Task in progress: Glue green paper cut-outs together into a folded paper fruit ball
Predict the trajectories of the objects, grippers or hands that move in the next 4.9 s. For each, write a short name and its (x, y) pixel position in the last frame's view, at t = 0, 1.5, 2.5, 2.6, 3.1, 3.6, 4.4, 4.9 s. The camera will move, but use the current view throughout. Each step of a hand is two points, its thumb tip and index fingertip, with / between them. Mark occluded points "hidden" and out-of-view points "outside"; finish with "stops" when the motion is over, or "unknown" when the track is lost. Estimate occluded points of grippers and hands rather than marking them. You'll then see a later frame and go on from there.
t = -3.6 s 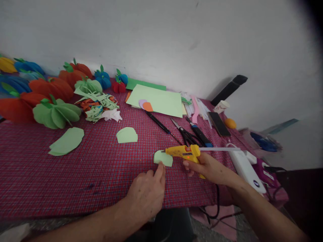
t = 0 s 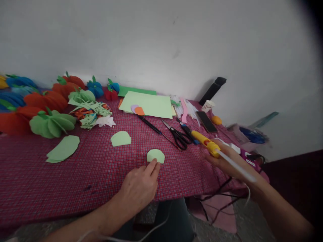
yellow hot glue gun: (207, 143) (201, 140) stops
folded light green paper cut-out: (121, 138) (152, 153) (157, 154) stops
left hand: (153, 177)/(159, 165) (147, 155)/(148, 153) (151, 149)/(150, 139) (151, 150)/(150, 139) (152, 153)/(151, 138) (151, 155)/(151, 139) stops
right hand: (204, 154)/(204, 146) (156, 152)/(155, 154) (162, 150)/(162, 153) (161, 150)/(162, 153) (161, 151)/(162, 154) stops

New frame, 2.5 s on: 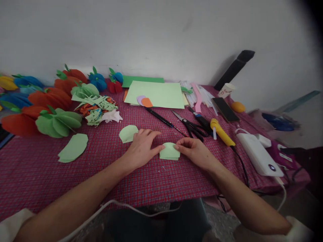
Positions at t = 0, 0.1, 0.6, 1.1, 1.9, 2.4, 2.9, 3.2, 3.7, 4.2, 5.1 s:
folded light green paper cut-out: (170, 150) (170, 150) (170, 151) (169, 152) (169, 152) (169, 152) (169, 152) (168, 152) (170, 152) (169, 152) (167, 156)
left hand: (164, 145)/(161, 134) (164, 147)/(161, 134) (164, 150)/(162, 133) (163, 151)/(162, 133) (162, 152)/(163, 134) (163, 153)/(164, 135) (163, 153)/(165, 136) (163, 152)/(169, 140) (161, 163)/(171, 159) (158, 164)/(171, 160) (153, 164)/(172, 163)
right hand: (175, 146)/(176, 149) (175, 146)/(176, 150) (175, 147)/(176, 151) (175, 147)/(175, 150) (174, 148)/(175, 151) (175, 149)/(175, 151) (174, 152)/(175, 153) (175, 154)/(176, 145) (176, 154)/(178, 146) (182, 161)/(170, 157) (178, 164)/(167, 158)

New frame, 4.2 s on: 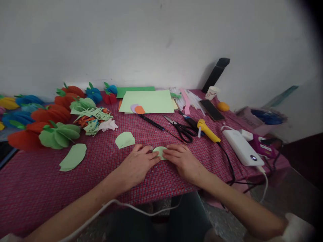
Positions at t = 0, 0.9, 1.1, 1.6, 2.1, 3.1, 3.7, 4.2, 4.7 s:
glued stack of folded green cut-outs: (160, 153) (159, 156) (162, 159) (160, 157) (160, 156) stops
folded light green paper cut-out: (160, 153) (159, 156) (162, 159) (160, 157) (160, 156) stops
left hand: (151, 164)/(163, 160) (146, 165)/(164, 162) (141, 153)/(156, 144) (147, 164)/(157, 161) (146, 163)/(155, 163) (155, 167)/(163, 162) (152, 162)/(162, 162) (158, 168)/(163, 159) (162, 175)/(163, 160)

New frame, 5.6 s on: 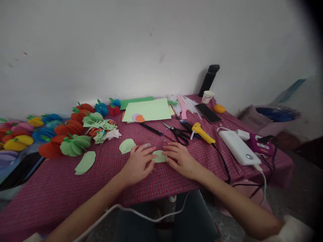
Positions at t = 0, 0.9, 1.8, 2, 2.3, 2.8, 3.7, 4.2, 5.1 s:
left hand: (153, 160)/(159, 157) (154, 157)/(158, 154) (154, 155)/(153, 142) (155, 158)/(154, 147) (156, 160)/(155, 149) (155, 164)/(156, 153) (150, 155)/(151, 140) (155, 159)/(153, 145) (155, 158)/(155, 157)
right hand: (168, 159)/(162, 155) (163, 157)/(156, 154) (162, 156)/(162, 146) (160, 157)/(161, 148) (160, 156)/(161, 151) (166, 162)/(160, 151) (167, 149)/(163, 139) (161, 156)/(158, 149) (163, 155)/(159, 148)

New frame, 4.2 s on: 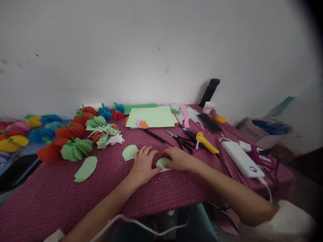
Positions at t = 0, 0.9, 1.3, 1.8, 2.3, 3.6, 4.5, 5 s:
glued stack of folded green cut-outs: (164, 164) (164, 164) (169, 169) (170, 166) (167, 163) (159, 153) (157, 157) (158, 166)
left hand: (160, 168)/(159, 153) (161, 167)/(161, 165) (157, 164)/(162, 164) (160, 170)/(168, 173) (159, 163)/(162, 154) (154, 148)/(156, 156) (156, 152)/(156, 157) (158, 158)/(157, 163)
right hand: (166, 166)/(163, 158) (170, 164)/(166, 157) (175, 164)/(171, 164) (177, 161)/(174, 164) (174, 159)/(172, 162) (159, 156)/(157, 154) (161, 154)/(163, 157) (157, 160)/(162, 164)

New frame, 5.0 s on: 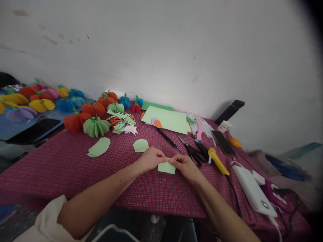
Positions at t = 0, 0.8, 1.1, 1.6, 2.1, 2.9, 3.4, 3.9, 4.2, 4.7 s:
yellow hot glue gun: (218, 161) (218, 161) (215, 157) (213, 156) (216, 161) (188, 165) (188, 166) (190, 168) (186, 168) (185, 167)
glued stack of folded green cut-outs: (167, 167) (172, 173) (172, 173) (172, 172) (166, 169) stops
left hand: (169, 159)/(166, 163) (180, 188)/(179, 163) (179, 202)/(178, 169) (180, 197)/(177, 168) (159, 191)/(166, 179) (148, 174)/(152, 164) (159, 180)/(165, 160) (159, 174)/(165, 163) stops
right hand: (169, 161)/(171, 166) (218, 173)/(211, 165) (222, 168)/(217, 155) (216, 164)/(213, 156) (212, 176)/(206, 170) (184, 173)/(184, 181) (183, 175)/(184, 181) (186, 177)/(187, 182) (182, 176)/(183, 181) (181, 176)/(183, 181)

